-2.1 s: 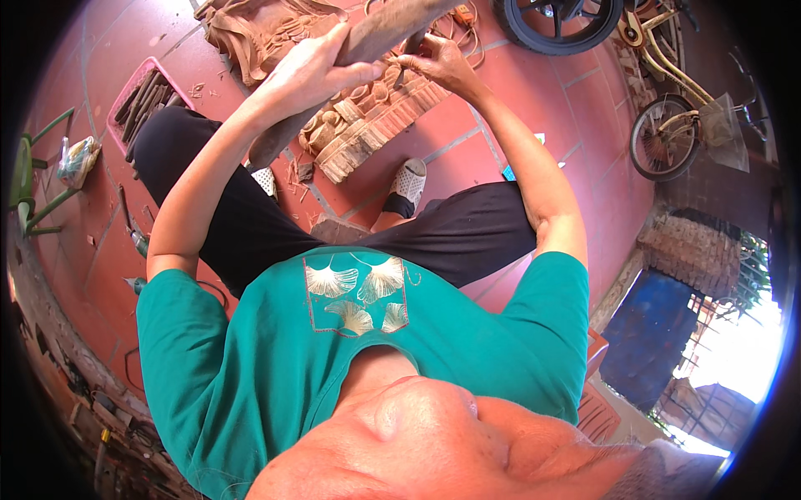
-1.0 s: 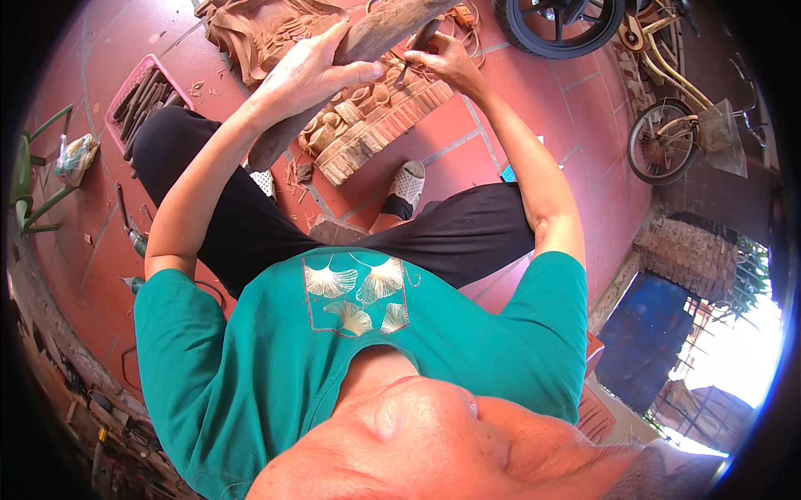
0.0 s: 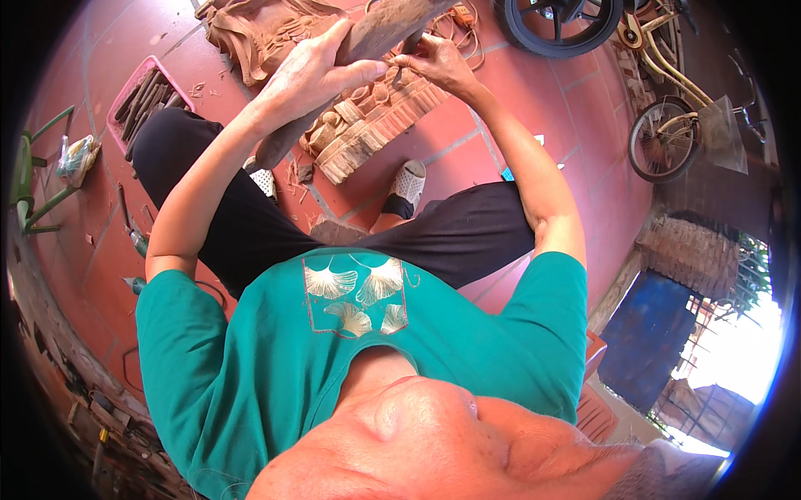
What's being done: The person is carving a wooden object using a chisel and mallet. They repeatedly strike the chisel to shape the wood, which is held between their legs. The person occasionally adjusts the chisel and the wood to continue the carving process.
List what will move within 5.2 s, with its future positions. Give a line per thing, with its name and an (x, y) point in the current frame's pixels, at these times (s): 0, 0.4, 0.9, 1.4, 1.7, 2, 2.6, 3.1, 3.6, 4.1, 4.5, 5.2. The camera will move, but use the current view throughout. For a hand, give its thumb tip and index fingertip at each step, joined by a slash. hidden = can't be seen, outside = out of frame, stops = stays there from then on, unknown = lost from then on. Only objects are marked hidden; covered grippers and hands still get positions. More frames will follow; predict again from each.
long wooden mallet club: (353, 52) (350, 50) (346, 56) (323, 65) (305, 62) (279, 56) (274, 62) (281, 67) (290, 75) (297, 83) (315, 58) (311, 47)
dark-handled carving chisel: (408, 51) (405, 47) (394, 56) (414, 46) (415, 45) (407, 49) (400, 64) (386, 64) (377, 63) (370, 61) (367, 62) (357, 56)
left hand: (380, 69)/(353, 43) (374, 69)/(351, 41) (372, 75)/(345, 49) (361, 55)/(345, 43) (342, 23)/(333, 36) (295, 7)/(311, 27) (291, 6)/(299, 12) (307, 7)/(315, 16) (330, 18)/(342, 36) (347, 38)/(342, 44) (348, 49)/(339, 16) (320, 70)/(319, 22)
right hand: (394, 59)/(400, 49) (392, 61)/(398, 51) (384, 65)/(388, 52) (399, 59)/(413, 49) (401, 57)/(412, 51) (392, 60)/(396, 55) (385, 78)/(387, 72) (377, 70)/(376, 64) (365, 71)/(367, 66) (353, 71)/(363, 69) (348, 68)/(358, 64) (339, 63)/(344, 53)

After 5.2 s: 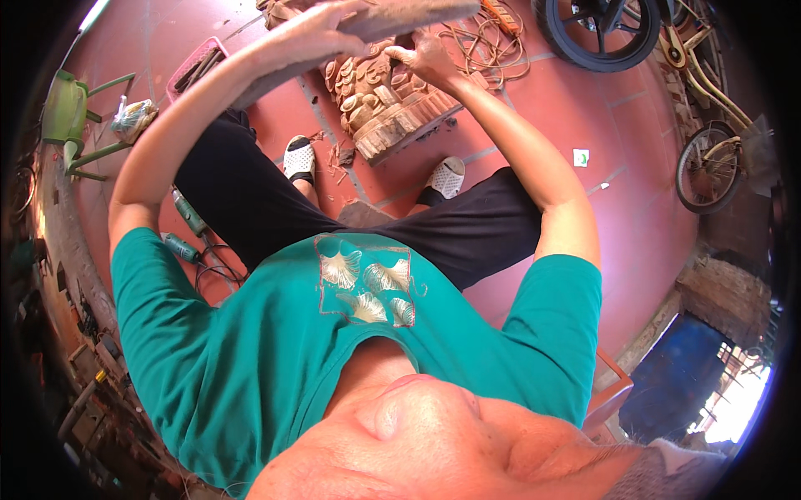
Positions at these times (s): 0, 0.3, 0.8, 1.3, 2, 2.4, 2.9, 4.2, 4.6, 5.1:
long wooden mallet club: (354, 27) (319, 16) (286, 33) (279, 30) (345, 9) (342, 7) (354, 17) (364, 16) (363, 16) (347, 15)
dark-handled carving chisel: (402, 46) (422, 46) (405, 49) (404, 48) (399, 44) (421, 56) (413, 53) (418, 57) (417, 57) (421, 62)
left hand: (360, 46)/(363, 8) outside (363, 10)/outside (358, 7)/outside (345, 26)/outside (357, 19)/outside (352, 33)/outside (362, 37)/outside (361, 34)/outside (376, 32)/outside
right hand: (384, 50)/(390, 43) (388, 50)/(398, 46) (391, 54)/(404, 51) (390, 52)/(401, 49) (381, 49)/(397, 48) (408, 56)/(411, 62) (398, 56)/(409, 54) (403, 61)/(409, 62) (401, 61)/(408, 62) (408, 65)/(412, 66)

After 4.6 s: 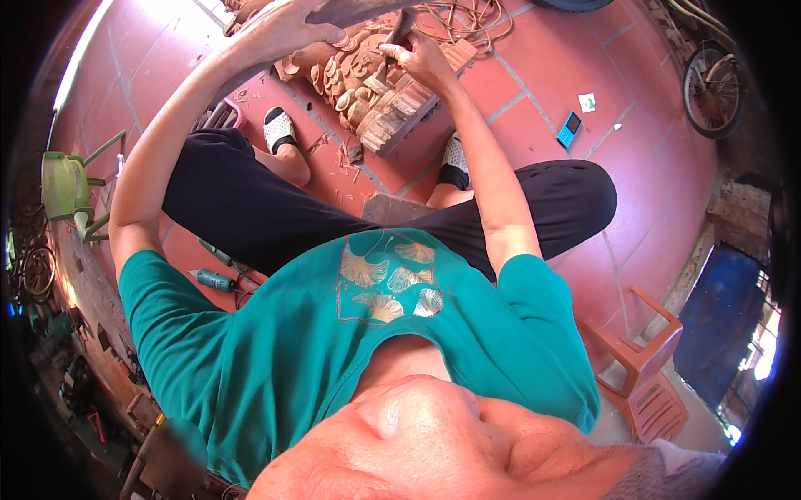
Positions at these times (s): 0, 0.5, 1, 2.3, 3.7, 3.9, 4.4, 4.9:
long wooden mallet club: (328, 15) (311, 19) (329, 19) (323, 23) (244, 88) (330, 36) (264, 74) (261, 76)
dark-handled carving chisel: (396, 40) (401, 44) (403, 46) (417, 48) (390, 53) stops
left hand: (332, 34)/outside (345, 27)/outside (345, 35)/outside (334, 33)/outside (345, 34)/outside (335, 58)/(329, 9) (340, 32)/outside (340, 42)/(323, 10)
right hand: (381, 48)/(389, 48) (389, 50)/(393, 50) (387, 52)/(391, 51) (406, 51)/(406, 46) (378, 67)/(384, 59) stops

